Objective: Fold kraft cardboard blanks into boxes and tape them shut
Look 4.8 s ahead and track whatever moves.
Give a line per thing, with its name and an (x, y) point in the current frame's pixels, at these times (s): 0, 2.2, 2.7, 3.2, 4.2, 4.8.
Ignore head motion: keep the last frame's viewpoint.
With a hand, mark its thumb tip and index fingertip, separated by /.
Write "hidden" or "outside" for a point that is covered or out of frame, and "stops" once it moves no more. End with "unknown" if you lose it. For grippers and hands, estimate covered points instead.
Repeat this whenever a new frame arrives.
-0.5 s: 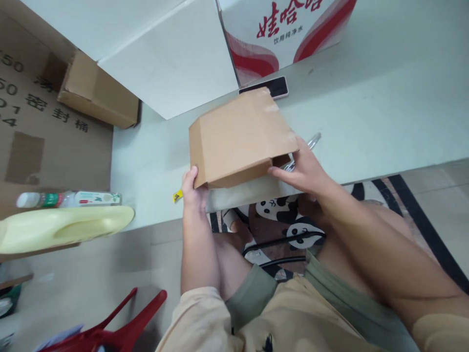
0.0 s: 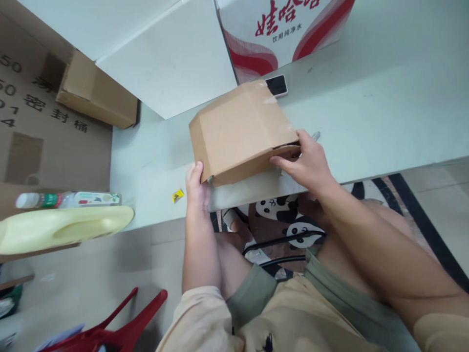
small kraft cardboard box: (242, 134) (243, 143) (270, 152) (255, 137) outside hidden
white utility knife: (314, 138) (314, 138) (314, 138) (314, 138) (314, 138) (297, 158)
left hand: (200, 161)/(205, 164) (190, 158)/(194, 152) (194, 165)/(202, 164) (205, 160)/(201, 159) (176, 164)/(178, 166) (167, 168)/(169, 173)
right hand: (270, 159)/(280, 143) (297, 124)/(287, 123) (335, 109)/(294, 122) (304, 125)/(298, 138) outside (291, 160)/(291, 158)

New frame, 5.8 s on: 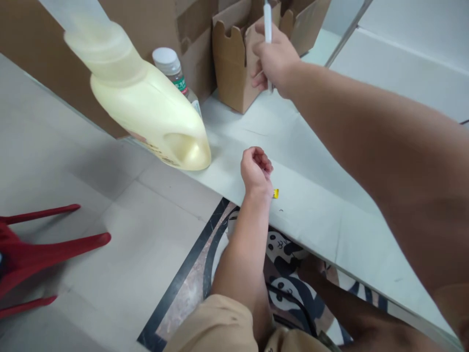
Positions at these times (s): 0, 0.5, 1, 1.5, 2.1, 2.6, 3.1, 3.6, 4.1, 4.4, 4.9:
white utility knife: (268, 34) (320, 72) outside outside outside outside outside outside outside outside outside
small kraft cardboard box: (240, 57) (277, 75) (403, 230) (370, 216) (354, 217) (336, 184) (375, 166) (378, 187) (382, 201) (352, 199) (346, 199)
left hand: (254, 148)/(258, 154) (256, 151)/(260, 158) (363, 167)/(366, 170) (403, 182)/(376, 178) (412, 192)/(396, 183) (354, 161)/(351, 156) (372, 178)/(361, 187) (371, 204)/(362, 201) (361, 206)/(354, 201) (460, 238)/(441, 222) (441, 229)/(430, 220)
right hand: (262, 53)/(258, 38) (312, 86)/(320, 97) outside outside outside outside/(456, 238) outside outside outside outside/(463, 270) outside

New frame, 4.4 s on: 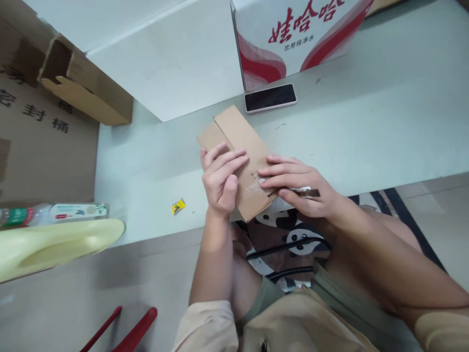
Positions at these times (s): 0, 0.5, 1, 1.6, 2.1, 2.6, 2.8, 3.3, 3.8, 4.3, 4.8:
white utility knife: (300, 193) (327, 143) (303, 152) (299, 154) (344, 151) (348, 207) (340, 211) (334, 212) (344, 218) (353, 176) (300, 158)
small kraft cardboard box: (238, 161) (240, 165) (238, 163) (239, 164) (246, 161) (251, 160) (252, 159) (252, 159) (252, 159) (252, 159) (241, 168)
left hand: (233, 175)/(244, 157) (223, 177)/(241, 160) (216, 174)/(235, 168) (219, 166)/(233, 169) (234, 167)/(245, 170) (250, 177)/(258, 159) (248, 180)/(256, 160) (247, 180)/(256, 162) (245, 181)/(254, 161) (242, 181)/(251, 166) (226, 188)/(234, 176)
right hand: (277, 196)/(259, 192) (325, 140)/(316, 143) (298, 148)/(293, 143) (296, 148)/(296, 139) (315, 149)/(313, 135) (322, 190)/(302, 199) (310, 194)/(292, 199) (298, 190)/(284, 196) (307, 195)/(291, 200) (323, 167)/(324, 151) (297, 173)/(299, 141)

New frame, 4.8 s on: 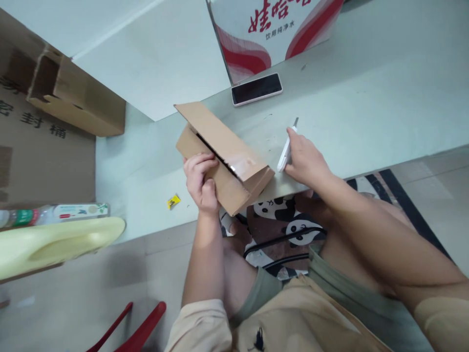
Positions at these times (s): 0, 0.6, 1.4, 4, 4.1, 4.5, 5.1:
white utility knife: (287, 147) (298, 136) (303, 124) stops
small kraft cardboard box: (224, 158) (227, 135) (233, 132) (249, 173) (249, 169) (228, 149) (237, 156)
left hand: (210, 179)/(218, 167) (186, 162)/(190, 160) (199, 163)/(195, 152) (203, 167)/(207, 168) unknown
right hand: (285, 162)/(285, 130) (289, 151)/(295, 121) (265, 164)/(271, 143) (285, 141)/(274, 127) (285, 138)/(278, 120) (296, 121)/(291, 122) (288, 158)/(292, 157)

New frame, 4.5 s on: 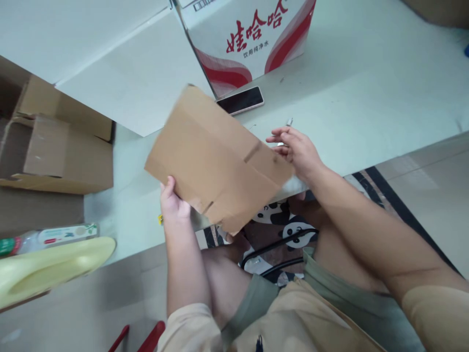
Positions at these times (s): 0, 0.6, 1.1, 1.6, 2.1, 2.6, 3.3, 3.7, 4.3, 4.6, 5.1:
white utility knife: (287, 128) (287, 128) (287, 128) (285, 143) (210, 144) (72, 147) (170, 153) (255, 158) (287, 160) (297, 152) (257, 163)
small kraft cardboard box: (216, 161) (222, 170) (460, 12) hidden hidden hidden hidden hidden hidden hidden hidden
small kraft cardboard box: (59, 156) (59, 156) (59, 156) (59, 156) (59, 156) (59, 156) (179, 137) (217, 165) (218, 173) (220, 173) (193, 153)
left hand: (173, 175)/(171, 170) (150, 182)/(166, 175) (153, 181)/(166, 178) (146, 181)/(159, 179) (120, 203)/(133, 200) (103, 217)/(110, 213) (97, 215)/(115, 204) (126, 196)/(149, 176) (156, 177)/(161, 165) (156, 180)/(163, 168) unknown
right hand: (275, 134)/(272, 134) (268, 171)/(274, 168) (460, 62)/outside (278, 152)/(277, 146) (206, 179)/(208, 160) (67, 177)/(68, 183) (175, 139)/(162, 142) (216, 179)/(210, 162) (238, 180)/(220, 178) (246, 169)/(232, 157) (227, 176)/(216, 170)

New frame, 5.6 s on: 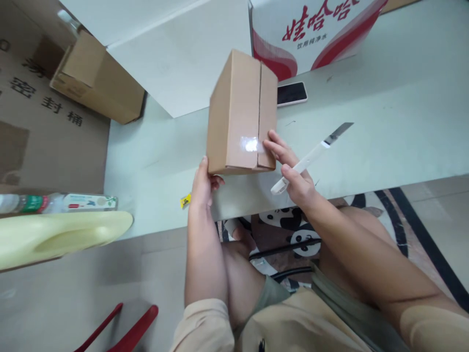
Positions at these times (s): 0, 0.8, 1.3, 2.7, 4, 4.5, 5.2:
white utility knife: (311, 157) (318, 160) (339, 142) (293, 132) (294, 127) (298, 127) (301, 190)
small kraft cardboard box: (243, 115) (242, 141) (234, 154) (236, 150) stops
left hand: (204, 152)/(218, 164) (218, 161)/(215, 152) (222, 170)/(234, 151) (231, 166)/(241, 146) stops
right hand: (281, 167)/(262, 144) (277, 172)/(261, 158) (297, 143)/(287, 147) (293, 140)/(293, 143) (300, 142)/(296, 133) (301, 141)/(301, 132) (296, 197)/(290, 199)

